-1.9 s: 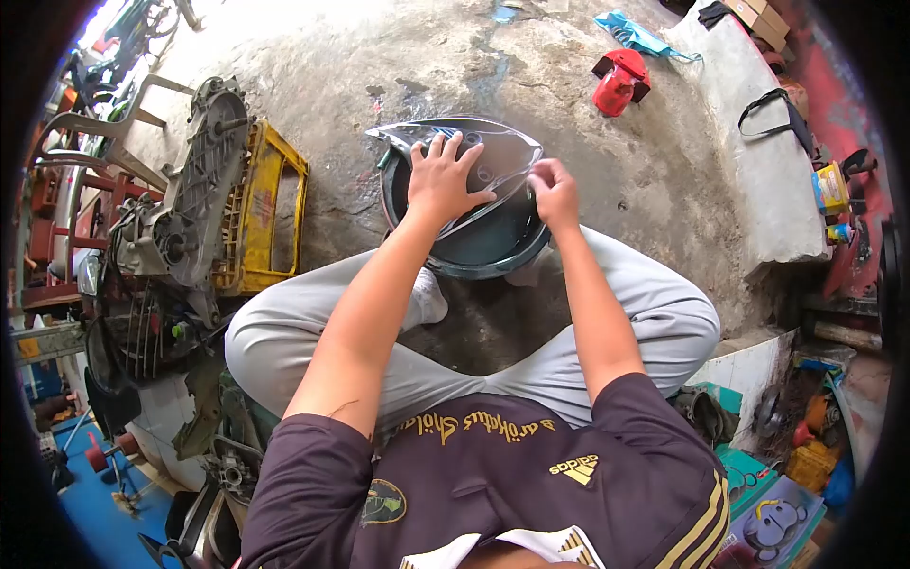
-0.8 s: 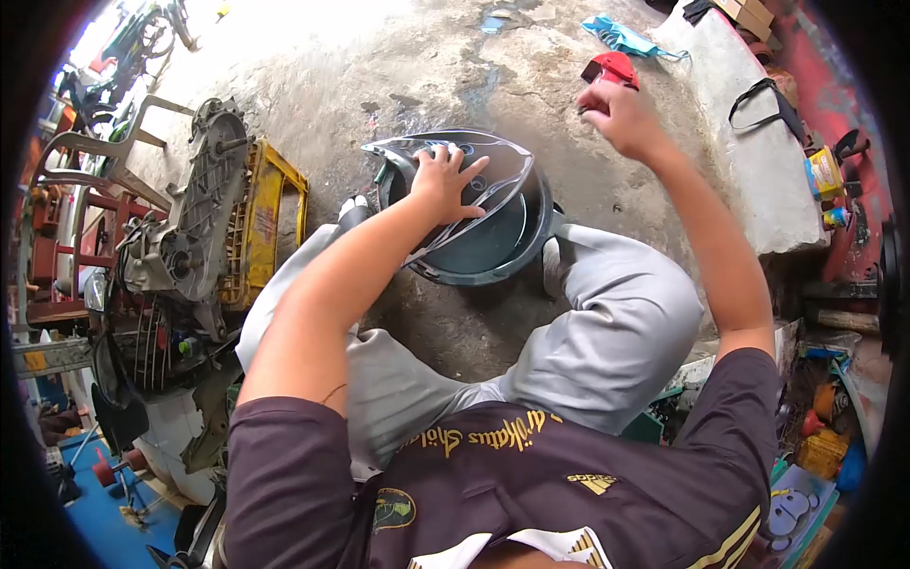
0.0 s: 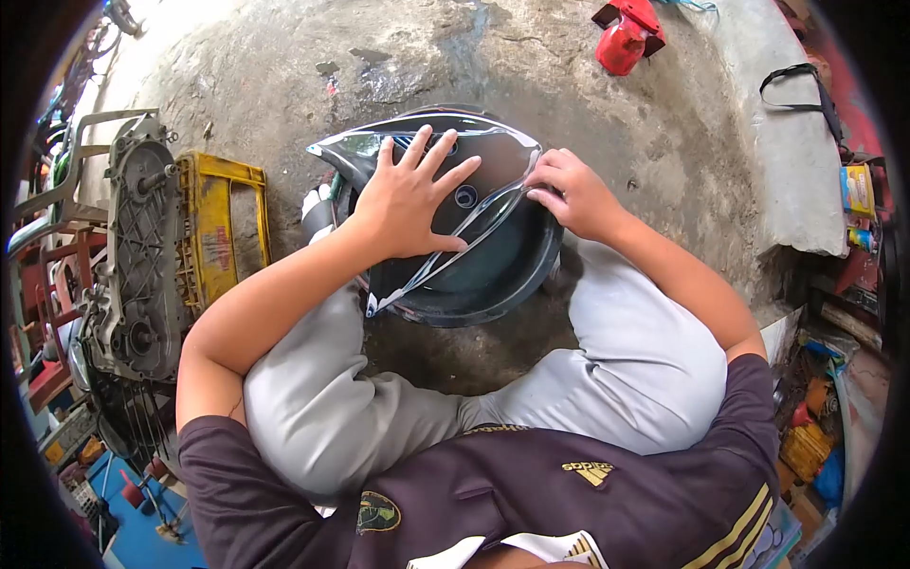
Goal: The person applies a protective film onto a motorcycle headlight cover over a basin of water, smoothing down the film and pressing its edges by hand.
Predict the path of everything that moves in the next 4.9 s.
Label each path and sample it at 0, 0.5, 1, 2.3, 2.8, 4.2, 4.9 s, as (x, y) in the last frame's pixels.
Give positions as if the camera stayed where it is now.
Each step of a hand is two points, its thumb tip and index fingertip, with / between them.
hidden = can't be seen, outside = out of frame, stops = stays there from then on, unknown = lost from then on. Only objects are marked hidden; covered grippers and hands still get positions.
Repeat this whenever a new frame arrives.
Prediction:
right hand: (534, 191)/(533, 182) (530, 192)/(527, 184) (527, 200)/(529, 193) (524, 207)/(525, 199) (539, 175)/(538, 170) (535, 179)/(533, 171) (523, 209)/(522, 202)

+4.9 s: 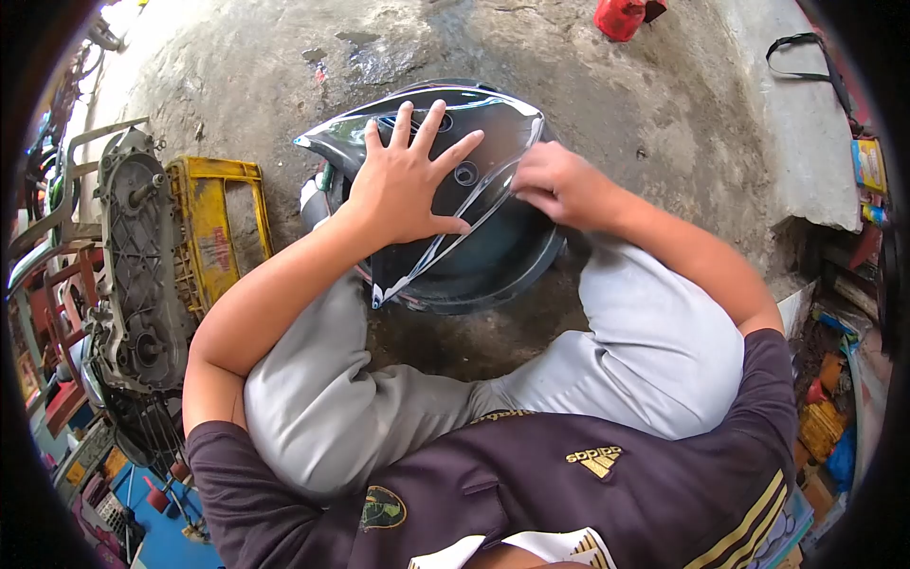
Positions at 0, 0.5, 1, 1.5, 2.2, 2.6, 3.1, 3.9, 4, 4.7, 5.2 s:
right hand: (526, 186)/(525, 178) (525, 187)/(520, 180) (518, 196)/(512, 189) (515, 191)/(511, 184) (536, 172)/(528, 168) (529, 181)/(521, 177) (522, 187)/(516, 180) (527, 167)/(524, 159) (528, 173)/(525, 164) (545, 139)/(544, 131) (543, 141)/(542, 132)

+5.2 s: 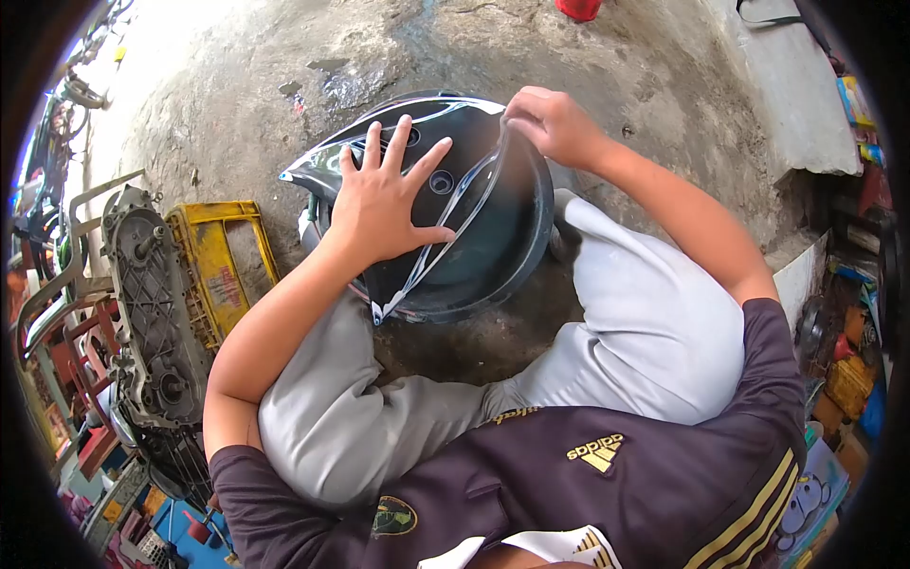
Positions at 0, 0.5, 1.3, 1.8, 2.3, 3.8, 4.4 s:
black motorcycle headlight cover with shiny edges: (409, 185) (408, 185) (409, 184) (411, 184) (410, 183) (411, 208) (401, 199)
right hand: (511, 138)/(509, 129) (507, 136)/(504, 129) (508, 141)/(512, 137) (510, 161)/(507, 155) (507, 168)/(506, 162) (587, 212)/(584, 201) (507, 293)/(496, 268)

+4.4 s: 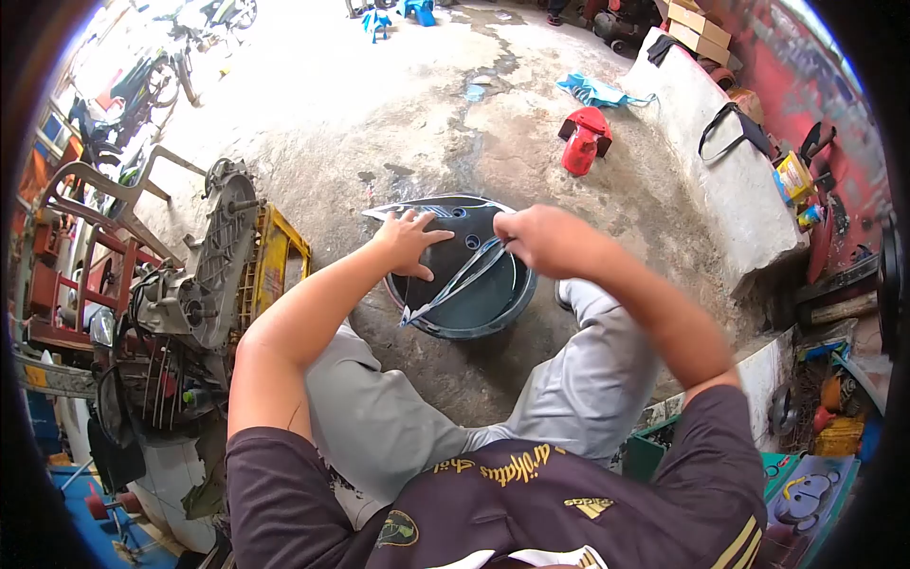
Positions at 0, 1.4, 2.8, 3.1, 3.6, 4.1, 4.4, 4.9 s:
left hand: (426, 282)/(451, 234) (432, 293)/(473, 225) stops
right hand: (512, 249)/(508, 239) (486, 269)/(489, 265) (491, 262)/(492, 258) (487, 264)/(487, 258) (492, 262)/(493, 257) (493, 260)/(494, 256) (491, 261)/(491, 256) (497, 258)/(496, 250)

